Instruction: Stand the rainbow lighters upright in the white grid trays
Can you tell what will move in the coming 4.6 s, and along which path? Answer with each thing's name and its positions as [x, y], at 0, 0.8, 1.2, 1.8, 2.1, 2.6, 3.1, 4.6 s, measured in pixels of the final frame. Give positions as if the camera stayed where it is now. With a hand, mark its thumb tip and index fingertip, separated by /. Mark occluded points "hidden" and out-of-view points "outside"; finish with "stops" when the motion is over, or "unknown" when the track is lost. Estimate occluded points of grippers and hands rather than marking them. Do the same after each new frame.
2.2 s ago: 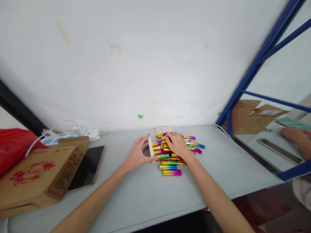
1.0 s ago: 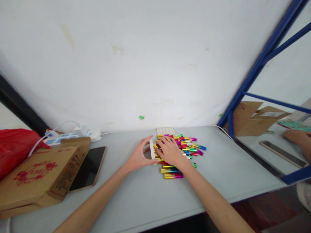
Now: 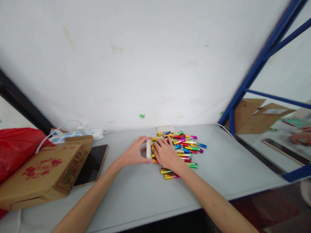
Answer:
white grid tray: [149, 150] [144, 148] [135, 141] [142, 134] [145, 132] [152, 130] [149, 130] [149, 130]
white grid tray: [166, 129] [166, 129] [166, 129] [166, 129] [166, 129] [166, 129] [166, 129] [158, 126]
left hand: [154, 162]/[155, 139] [148, 157]/[147, 137] [141, 147]/[136, 133] unknown
right hand: [153, 149]/[151, 145] [148, 153]/[148, 147] [152, 145]/[151, 139] [159, 137]/[159, 137] [159, 138]/[159, 138] [158, 138]/[159, 138] [164, 132]/[163, 132] [185, 131]/[182, 128]

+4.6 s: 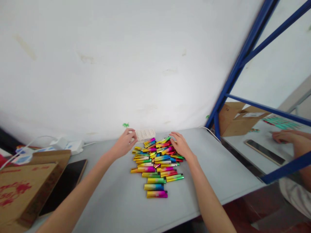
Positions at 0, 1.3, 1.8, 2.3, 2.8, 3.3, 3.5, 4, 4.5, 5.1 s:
white grid tray: [145, 134] [121, 177] [121, 177] [121, 177] [122, 174] [117, 157] [118, 156] [117, 182] [128, 171] [128, 172]
cardboard box with red print: [27, 189] hidden [10, 193] [4, 194] stops
magenta and gold lighter: hidden hidden hidden hidden hidden hidden [153, 147] [158, 140] [147, 144] [150, 154]
right hand: [172, 138]/[169, 135] [170, 139]/[168, 137] [169, 140]/[166, 138] [166, 140]/[164, 139] [149, 151]/[149, 149] [149, 150]/[150, 150] [150, 148]/[149, 147] [152, 139]/[154, 139] [143, 141]/[147, 149] [143, 150]/[150, 158]

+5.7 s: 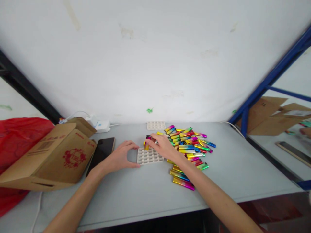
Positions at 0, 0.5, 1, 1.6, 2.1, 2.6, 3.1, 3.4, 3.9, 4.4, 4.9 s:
magenta and gold lighter: [147, 142] [139, 145] stops
silver and gold lighter: hidden hidden [181, 129] [177, 125] [172, 128] [165, 134] [167, 138] [165, 139] [159, 138] [144, 148] [140, 148]
right hand: [145, 140]/[151, 146] [138, 149]/[143, 147] [180, 129]/[178, 128] [178, 126]/[177, 127] [168, 121]/[170, 130] [159, 130]/[166, 141] [159, 135]/[166, 144] [157, 136]/[166, 145] [154, 137]/[158, 143] [143, 148]/[145, 151] [138, 149]/[142, 146]

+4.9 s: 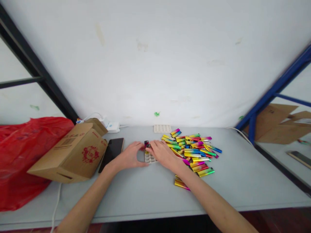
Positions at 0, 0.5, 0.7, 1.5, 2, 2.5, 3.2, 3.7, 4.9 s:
blue and gold lighter: [177, 135] [177, 133] [177, 133] [172, 131] [166, 142] [169, 145] [155, 153] [148, 151] [147, 149]
right hand: [146, 150]/[149, 147] [173, 133]/[172, 134] [175, 132]/[180, 130] [171, 129]/[174, 123] [163, 136]/[162, 142] [165, 136]/[169, 150] [151, 146]/[156, 153] [146, 154]/[150, 151] [177, 124]/[175, 126]

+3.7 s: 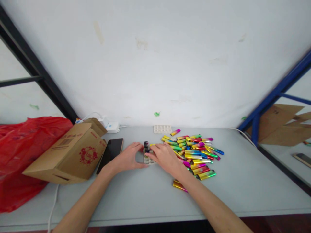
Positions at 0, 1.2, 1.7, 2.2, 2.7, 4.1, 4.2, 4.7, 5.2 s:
magenta and gold lighter: [175, 132] [178, 131] [166, 145] [164, 144] [151, 154] [148, 154] stops
green and gold lighter: hidden hidden hidden hidden hidden [179, 142] [179, 142] [177, 136] [171, 141]
right hand: [145, 155]/[150, 152] [177, 125]/[176, 126] [158, 142]/[166, 152] [158, 143]/[162, 150] [149, 153]/[152, 156] [174, 144]/[174, 143] [174, 144]/[174, 144] [177, 131]/[177, 132] [164, 138]/[168, 147]

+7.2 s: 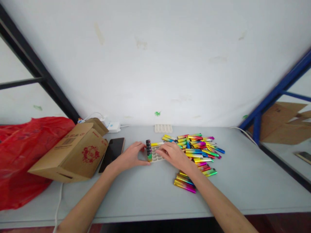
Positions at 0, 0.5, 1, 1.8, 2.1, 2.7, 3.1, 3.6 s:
white grid tray: [159, 153] [158, 154] [158, 154] [158, 155] [157, 156] stops
silver and gold lighter: [158, 144] [158, 144] [161, 138] [168, 141] [170, 142] [157, 146] [153, 148] [153, 147]
right hand: [157, 151]/[160, 153] [162, 144]/[161, 143] [166, 140]/[164, 140] [162, 139]/[169, 149] [165, 141]/[170, 150] [156, 145]/[159, 150] [153, 149]/[155, 147] [170, 138]/[172, 140]

